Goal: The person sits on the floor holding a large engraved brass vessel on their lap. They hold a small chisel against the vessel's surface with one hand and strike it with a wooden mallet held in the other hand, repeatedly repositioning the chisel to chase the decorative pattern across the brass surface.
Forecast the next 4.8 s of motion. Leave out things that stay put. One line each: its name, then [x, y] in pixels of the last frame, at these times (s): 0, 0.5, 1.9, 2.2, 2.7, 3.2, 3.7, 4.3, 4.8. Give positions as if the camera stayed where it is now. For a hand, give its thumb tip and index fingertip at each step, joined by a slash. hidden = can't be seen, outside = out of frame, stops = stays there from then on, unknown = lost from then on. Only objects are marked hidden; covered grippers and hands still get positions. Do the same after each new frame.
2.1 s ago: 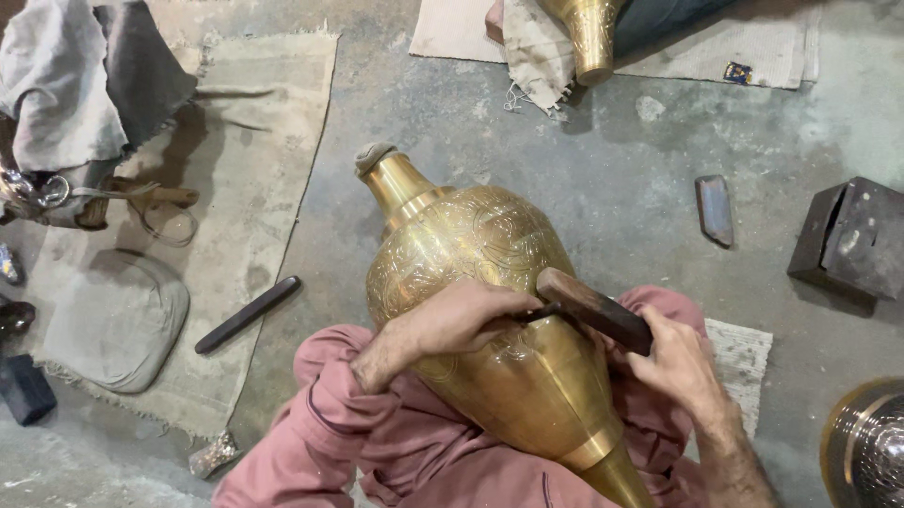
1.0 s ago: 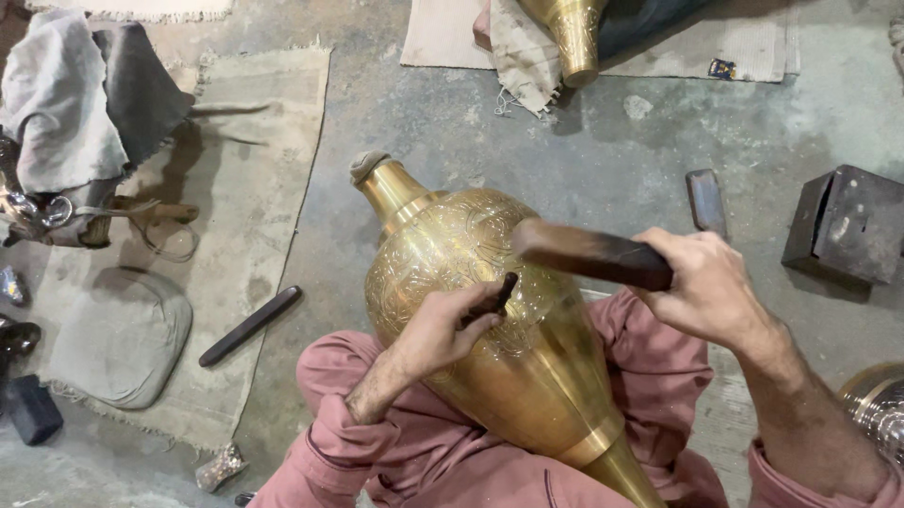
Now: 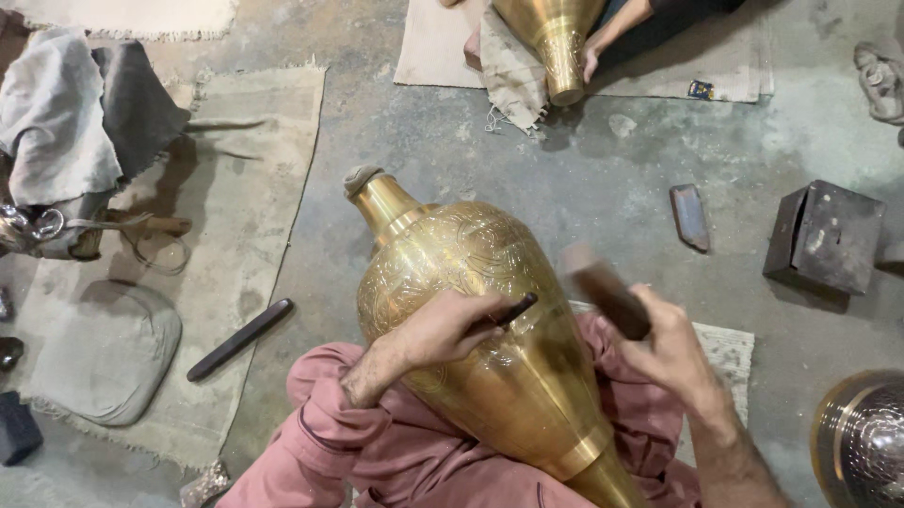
wooden mallet: [612, 301] [608, 352] [587, 290] [640, 316] [604, 345] [639, 304] [608, 252] [632, 287] [673, 336]
small dark metal chisel: [514, 310] [533, 335] [510, 300] [523, 313] [522, 327] [516, 311] [495, 296] [504, 306] [512, 327]
left hand: [496, 333]/[518, 303] [499, 343]/[540, 321] [493, 322]/[517, 286] [494, 327]/[531, 306] [494, 333]/[523, 323] [491, 327]/[520, 305] [484, 322]/[496, 293] [487, 329]/[509, 297] [484, 335]/[511, 324]
right hand: [615, 330]/[614, 299] [608, 356]/[621, 334] [596, 306]/[602, 279] [604, 333]/[616, 314] [612, 361]/[623, 338] [605, 327]/[615, 311] [603, 289]/[605, 265] [598, 306]/[606, 288] [606, 344]/[631, 314]

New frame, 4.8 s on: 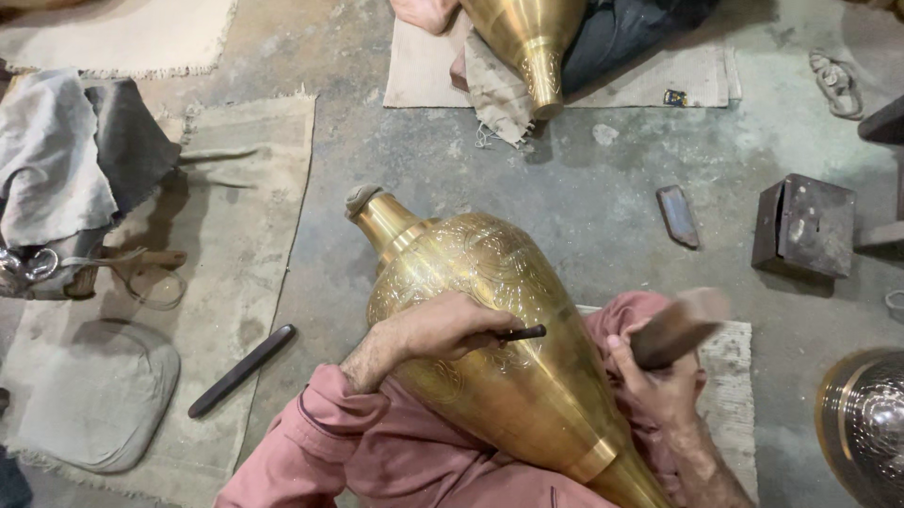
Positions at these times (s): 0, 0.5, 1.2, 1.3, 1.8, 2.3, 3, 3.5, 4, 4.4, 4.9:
wooden mallet: [675, 332] [578, 307] [555, 235] [553, 227] [569, 239] [578, 227] [646, 297] [659, 333] [698, 341] [658, 353] [709, 393]
small dark metal chisel: [520, 334] [479, 295] [484, 298] [485, 297] [490, 297] [500, 295] [546, 315] [566, 328] [567, 338] [565, 350] [561, 359]
left hand: [493, 344]/[519, 331] [489, 323]/[476, 291] [492, 328]/[480, 291] [490, 329]/[477, 292] [495, 326]/[481, 293] [502, 325]/[495, 290] [522, 337]/[552, 306] [536, 349]/[567, 325] [533, 352]/[562, 337] [531, 359]/[567, 348] [526, 364]/[561, 356]
right hand: [611, 345]/[632, 313] [613, 331]/[606, 305] [587, 252]/[580, 227] [599, 250]/[589, 229] [600, 245]/[590, 225] [605, 250]/[599, 230] [636, 316]/[643, 294] [648, 337]/[667, 320] [640, 340]/[655, 329] [642, 346]/[659, 336] [633, 355]/[660, 344]

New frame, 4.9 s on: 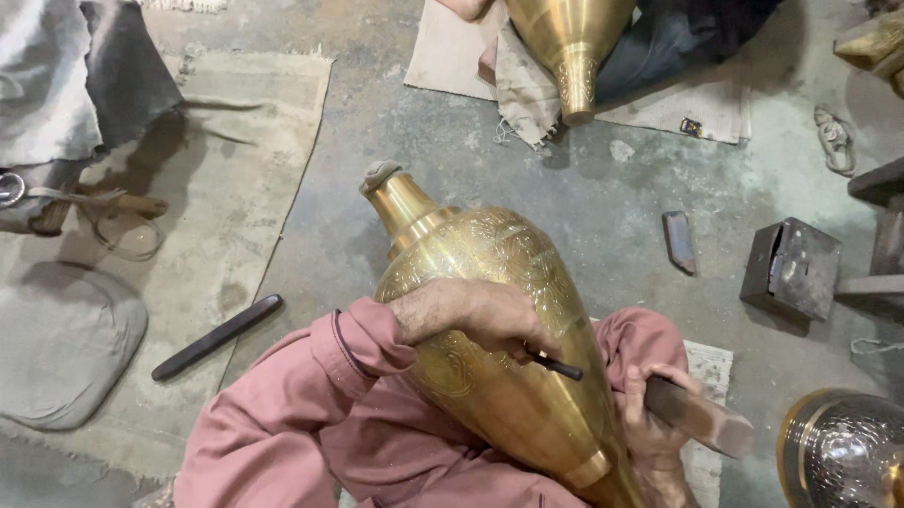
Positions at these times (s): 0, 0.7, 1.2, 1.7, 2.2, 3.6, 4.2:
wooden mallet: [692, 413] [598, 333] [576, 203] [536, 240] [546, 238] [548, 269] [506, 273]
small dark metal chisel: [555, 365] [477, 312] [473, 306] [476, 308] [486, 303] [489, 314] [467, 326]
left hand: [520, 366]/[555, 362] [491, 334]/[483, 302] [480, 332]/[467, 299] [481, 334]/[476, 300] [488, 333]/[482, 300] [486, 338]/[484, 304] [481, 340]/[467, 322]
right hand: [624, 369]/[650, 362] [621, 364]/[616, 330] [570, 266]/[576, 236] [568, 263]/[563, 234] [577, 262]/[571, 243] [570, 270]/[567, 251] [553, 268]/[529, 253]

